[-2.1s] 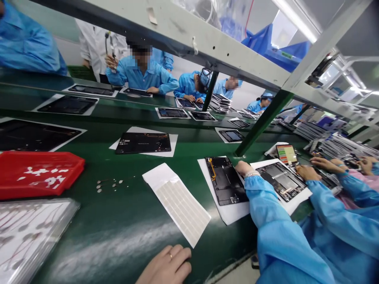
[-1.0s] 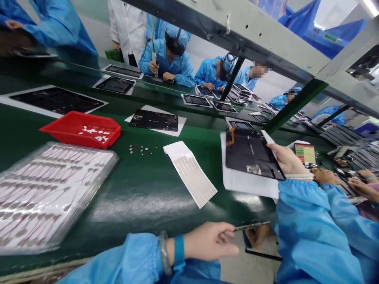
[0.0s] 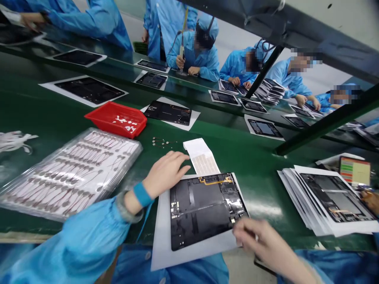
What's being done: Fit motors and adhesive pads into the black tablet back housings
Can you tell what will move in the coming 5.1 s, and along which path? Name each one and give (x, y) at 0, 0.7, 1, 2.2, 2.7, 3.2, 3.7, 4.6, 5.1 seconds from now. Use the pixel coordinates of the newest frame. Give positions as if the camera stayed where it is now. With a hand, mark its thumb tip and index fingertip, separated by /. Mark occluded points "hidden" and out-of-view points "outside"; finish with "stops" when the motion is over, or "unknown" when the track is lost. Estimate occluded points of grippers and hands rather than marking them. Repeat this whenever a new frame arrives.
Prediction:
small beige adhesive pad: hidden hidden hidden (189, 195) (180, 204) stops
left hand: (188, 167)/(189, 160) (206, 158)/(207, 156) (207, 158)/(205, 160) (188, 194)/(183, 204) (168, 214)/(173, 213) (168, 214)/(174, 212) (169, 216)/(175, 212) (170, 220)/(177, 216) (173, 206)/(175, 212)
right hand: (231, 232)/(236, 245) (213, 155)/(210, 154) (213, 156)/(209, 154) (193, 192)/(193, 192) (184, 201)/(184, 209) (183, 201)/(182, 209) (183, 201)/(182, 209) (202, 187)/(203, 195) (202, 190)/(203, 198)

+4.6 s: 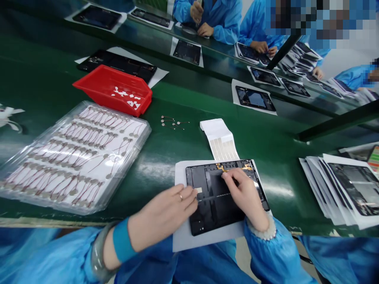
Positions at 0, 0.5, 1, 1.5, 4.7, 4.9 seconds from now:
black tablet housing with blue film on white sheet: (255, 98) (255, 98) (255, 98) (255, 98) (234, 230) (227, 227)
left hand: (189, 206)/(196, 203) (192, 193)/(195, 200) (187, 192)/(197, 201) (185, 184)/(194, 193) (208, 199)/(208, 187) (191, 170)/(198, 178)
right hand: (223, 174)/(222, 182) (221, 177)/(221, 185) (221, 178)/(222, 185) (220, 178)/(221, 186) (293, 180)/(259, 184) (267, 193)/(252, 187)

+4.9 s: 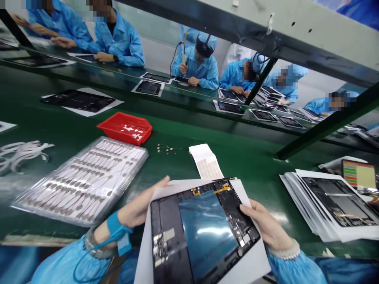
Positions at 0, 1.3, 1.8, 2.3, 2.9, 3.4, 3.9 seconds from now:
black tablet housing with blue film on white sheet: (203, 233) (199, 224) (199, 216) (201, 214) (197, 212) stops
left hand: (173, 183)/(182, 192) (157, 208)/(158, 205) (163, 199)/(161, 198) stops
right hand: (241, 203)/(232, 200) (238, 208)/(233, 208) (232, 196)/(228, 194) (230, 194)/(228, 193) stops

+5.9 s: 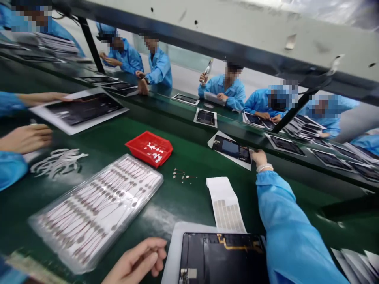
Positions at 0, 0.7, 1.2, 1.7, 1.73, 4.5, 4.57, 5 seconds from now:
black tablet back housing on white sheet: (222, 264) (222, 264) (222, 264) outside outside (226, 184) stops
black tablet housing with blue film on white sheet: (232, 148) (224, 152) stops
coin motor with thin wires: hidden (188, 197) outside outside outside hidden hidden hidden
left hand: (158, 249)/(168, 249) (161, 265)/(170, 245) outside outside outside (88, 204)/(100, 201) (101, 197)/(108, 197) (118, 180)/(117, 186)
right hand: (244, 146)/(245, 146) (192, 200)/(190, 204) outside outside outside unknown

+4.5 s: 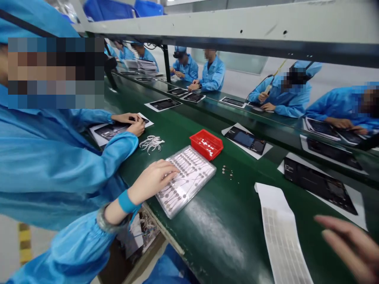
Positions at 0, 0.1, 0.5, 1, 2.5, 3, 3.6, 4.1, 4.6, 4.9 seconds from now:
coin motor with thin wires: hidden hidden (191, 164) (207, 221) (199, 208) (194, 213) (228, 183) stops
left hand: (177, 172)/(179, 173) (182, 170)/(183, 172) (190, 162)/(187, 166) (208, 225)/(205, 237) (196, 206)/(198, 207) (191, 210)/(190, 217) (191, 164)/(190, 169) (207, 150)/(205, 148) (199, 180)/(196, 184) (198, 175)/(197, 179)

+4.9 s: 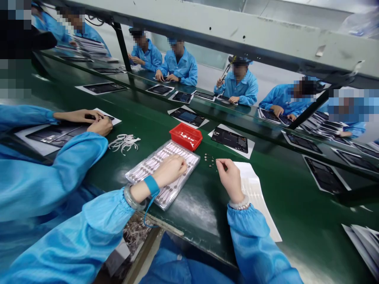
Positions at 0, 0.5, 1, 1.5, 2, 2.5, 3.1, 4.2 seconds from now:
coin motor with thin wires: hidden (189, 168) (190, 167) (194, 180) (198, 177) (205, 174) stops
left hand: (185, 166)/(183, 170) (191, 168)/(188, 165) (185, 172)/(187, 175) (191, 181)/(195, 180) (195, 178)/(195, 181) (191, 134)/(188, 131) (189, 160)/(187, 160) (188, 165)/(185, 166)
right hand: (217, 162)/(214, 163) (223, 164)/(221, 164) (198, 171)/(193, 182) (192, 182)/(190, 185) (200, 180)/(195, 180) (210, 175)/(208, 178) (209, 173)/(209, 173) (211, 173)/(207, 173)

